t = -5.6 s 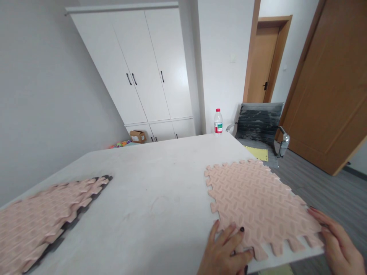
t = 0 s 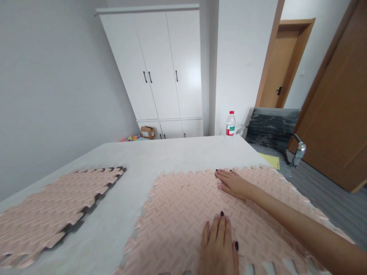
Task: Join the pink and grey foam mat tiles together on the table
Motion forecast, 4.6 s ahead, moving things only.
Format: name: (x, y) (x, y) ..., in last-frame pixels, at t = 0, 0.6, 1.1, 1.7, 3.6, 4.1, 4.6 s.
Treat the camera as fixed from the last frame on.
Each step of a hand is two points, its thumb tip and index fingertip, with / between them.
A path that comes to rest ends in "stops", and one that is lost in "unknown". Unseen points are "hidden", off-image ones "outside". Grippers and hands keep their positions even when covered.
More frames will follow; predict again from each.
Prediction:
pink foam mat tile: (57, 205) (57, 205) (57, 205) (57, 205) hidden hidden (242, 151)
left hand: (234, 242)/(231, 220) (234, 246)/(231, 221) (239, 246)/(233, 223) (240, 248)/(234, 222) unknown
right hand: (220, 188)/(215, 175) (219, 189)/(213, 177) (222, 196)/(214, 181) (224, 209)/(214, 180) (236, 195)/(230, 177) (239, 183)/(233, 173) unknown

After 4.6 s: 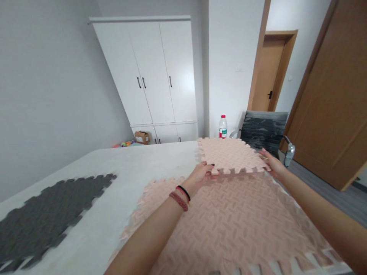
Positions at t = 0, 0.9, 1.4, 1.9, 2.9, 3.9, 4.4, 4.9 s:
dark grey foam mat tile: (52, 210) (52, 210) (52, 210) (52, 210) (52, 210) (52, 210) (107, 181) (143, 161)
left hand: (214, 166)/(214, 166) (215, 169)/(206, 169) (216, 174)/(212, 172) (221, 178)/(222, 172) (227, 181)/(223, 176) (112, 200)/(117, 199) unknown

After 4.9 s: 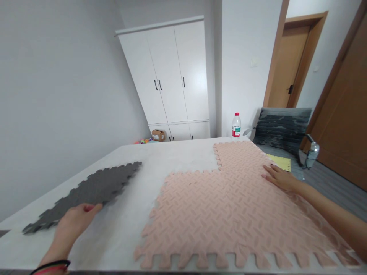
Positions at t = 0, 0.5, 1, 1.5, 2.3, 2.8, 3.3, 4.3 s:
dark grey foam mat tile: (163, 154) (184, 143) (199, 157) (196, 158) stops
right hand: (265, 175)/(263, 167) (264, 175)/(264, 166) (264, 174)/(263, 165) (264, 174)/(264, 166) (250, 167)/(250, 164) (222, 166)/(220, 163) (222, 166)/(219, 163) (214, 168)/(219, 168)

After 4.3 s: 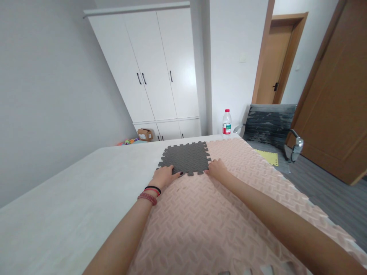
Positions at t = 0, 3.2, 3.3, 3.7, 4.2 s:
right hand: (205, 171)/(210, 170) (206, 175)/(204, 174) (206, 177)/(204, 175) (211, 180)/(206, 176) (210, 172)/(207, 169)

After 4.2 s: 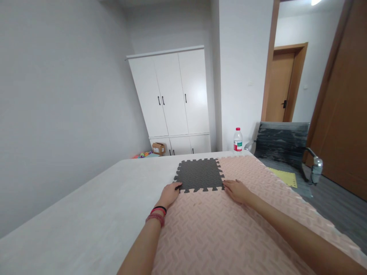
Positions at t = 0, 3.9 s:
pink foam mat tile: (268, 225) (264, 204)
pink foam mat tile: (243, 170) (236, 162)
dark grey foam mat tile: (198, 173) (193, 185)
left hand: (183, 188)/(182, 184) outside/(214, 265)
right hand: (226, 188)/(222, 185) (277, 205)/(300, 170)

